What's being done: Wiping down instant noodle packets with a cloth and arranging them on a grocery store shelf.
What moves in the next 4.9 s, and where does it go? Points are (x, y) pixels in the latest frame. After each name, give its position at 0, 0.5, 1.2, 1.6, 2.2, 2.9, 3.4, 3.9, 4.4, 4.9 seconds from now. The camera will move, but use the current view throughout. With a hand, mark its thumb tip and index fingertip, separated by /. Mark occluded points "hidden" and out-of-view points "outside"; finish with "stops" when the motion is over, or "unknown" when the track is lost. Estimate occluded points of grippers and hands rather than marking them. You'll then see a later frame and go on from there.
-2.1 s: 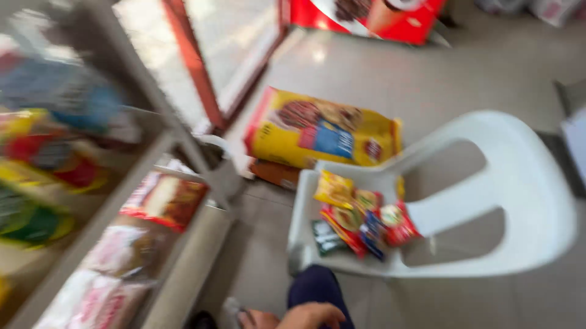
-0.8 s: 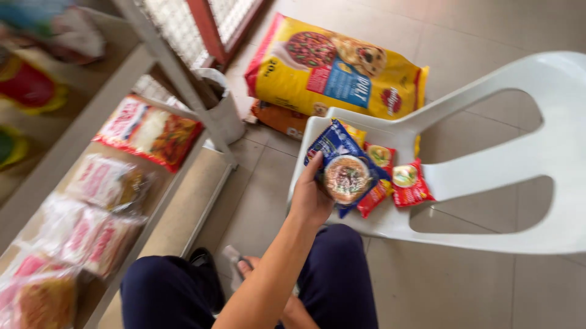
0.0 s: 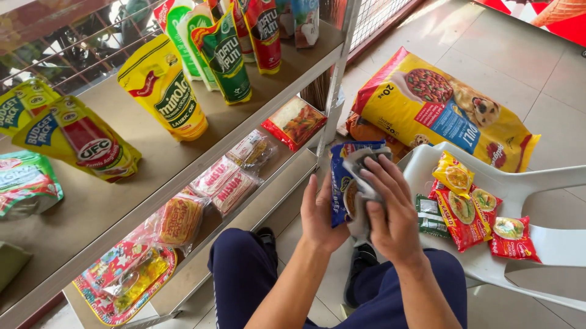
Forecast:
blue instant noodle packet: (348, 181) (345, 191) (363, 168) (373, 165) (357, 174) (344, 207) (344, 206) (341, 199) (363, 177) (376, 161)
grey and white wiping cloth: (364, 190) (364, 190) (343, 209) (354, 201) (348, 212) (372, 198) (376, 198) (370, 194) (363, 199) (350, 197)
left hand: (311, 177)/(344, 159) (305, 179)/(353, 167) (296, 172)/(339, 172) (308, 173)/(351, 177) (297, 172)/(349, 164) (310, 183)/(365, 177) (310, 181)/(369, 179) (305, 174)/(366, 173) (308, 172)/(358, 171) (303, 167)/(351, 169)
right hand: (382, 193)/(376, 168) (357, 205)/(356, 178) (326, 227)/(327, 190) (343, 216)/(346, 182) (336, 233)/(334, 201) (352, 208)/(353, 181) (358, 203)/(359, 180) (359, 196)/(361, 172) (344, 210)/(344, 182) (337, 207)/(336, 180)

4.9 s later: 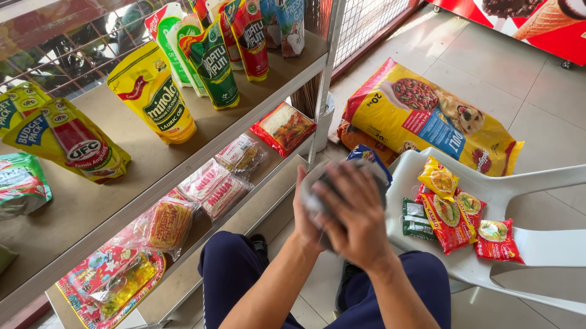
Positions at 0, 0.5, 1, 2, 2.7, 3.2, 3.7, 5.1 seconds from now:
blue instant noodle packet: (364, 163) (355, 164) (354, 169) (350, 174) (371, 199) (365, 216) (333, 210) (344, 191)
grey and white wiping cloth: (339, 196) (325, 204) (338, 207) (336, 213) (361, 220) (369, 231) (380, 214) (354, 209)
left hand: (295, 170)/(341, 171) (288, 173)/(335, 177) (300, 178)/(351, 179) (301, 177)/(348, 177) (351, 194)/(364, 176) (368, 233)/(353, 175) (329, 197)/(329, 196) (303, 175)/(358, 180)
right hand: (326, 206)/(325, 180) (316, 224)/(314, 196) (338, 215)/(333, 194) (337, 224)/(333, 198) (386, 189)/(374, 179) (383, 190)/(361, 190) (339, 236)/(357, 188) (351, 217)/(352, 193)

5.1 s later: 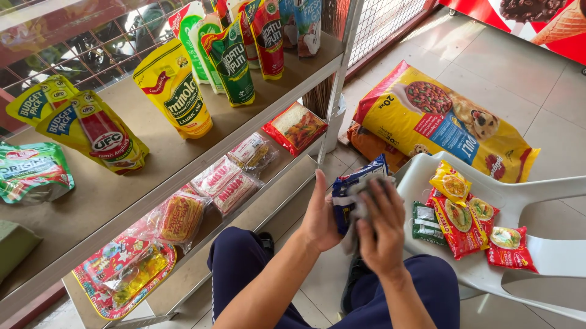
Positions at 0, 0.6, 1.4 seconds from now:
blue instant noodle packet: (355, 190) (366, 206) (363, 212)
grey and white wiping cloth: (364, 208) (388, 198) (389, 231)
left hand: (315, 173)/(369, 180) (333, 178)/(376, 176) (367, 223)/(343, 167)
right hand: (361, 216)/(363, 192) (392, 197)/(395, 176) (374, 213)/(381, 186)

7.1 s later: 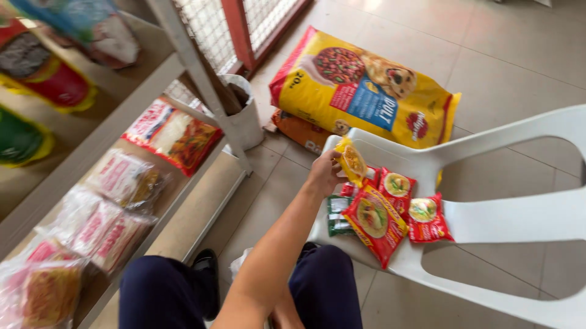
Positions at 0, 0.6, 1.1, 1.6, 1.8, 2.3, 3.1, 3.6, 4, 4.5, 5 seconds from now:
yellow instant noodle packet: (352, 162) (125, 248) (139, 264) (181, 248) (137, 300) (147, 297) (187, 255) (177, 255) (182, 249) (241, 270) (208, 299)
grey and white wiping cloth: (241, 265) (260, 295) outside outside outside outside outside outside (147, 319) (256, 325) (271, 295)
left hand: (337, 155)/(343, 154) (37, 272)/(100, 219) (78, 280)/(153, 245) (124, 278)/(174, 266) (74, 294)/(145, 270) (88, 288)/(152, 275) (134, 271)/(202, 255) (123, 253)/(185, 259) (127, 258)/(196, 244) (224, 297)/(203, 239) (194, 295)/(210, 273)
right hand: (254, 305)/(244, 302) (276, 273)/(265, 270) outside outside outside/(132, 317) outside outside outside outside/(125, 311) (267, 272)/(250, 254) (283, 261)/(269, 245)

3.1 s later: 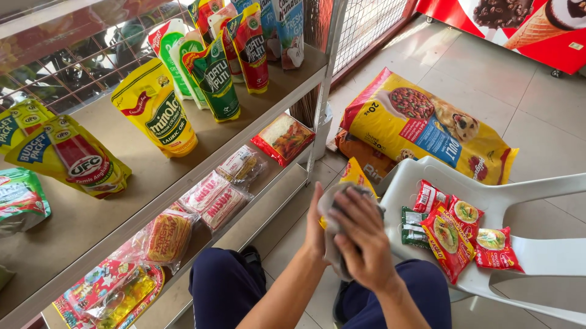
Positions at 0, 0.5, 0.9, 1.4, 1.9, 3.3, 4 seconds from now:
yellow instant noodle packet: (350, 186) (347, 182) (350, 179) (363, 217) (337, 232) (334, 219) (332, 180)
grey and white wiping cloth: (346, 219) (336, 225) (349, 207) (364, 264) (384, 240) (355, 212) (329, 215)
left hand: (313, 188)/(355, 190) (304, 176)/(354, 185) (312, 178)/(357, 179) (361, 226)/(338, 188) (333, 223)/(335, 217) (319, 199)/(351, 193) (275, 180)/(328, 181)
right hand: (338, 232)/(333, 209) (322, 248)/(313, 227) (340, 222)/(336, 198) (380, 224)/(361, 211) (400, 214)/(386, 203) (353, 209)/(352, 191) (309, 235)/(303, 215)

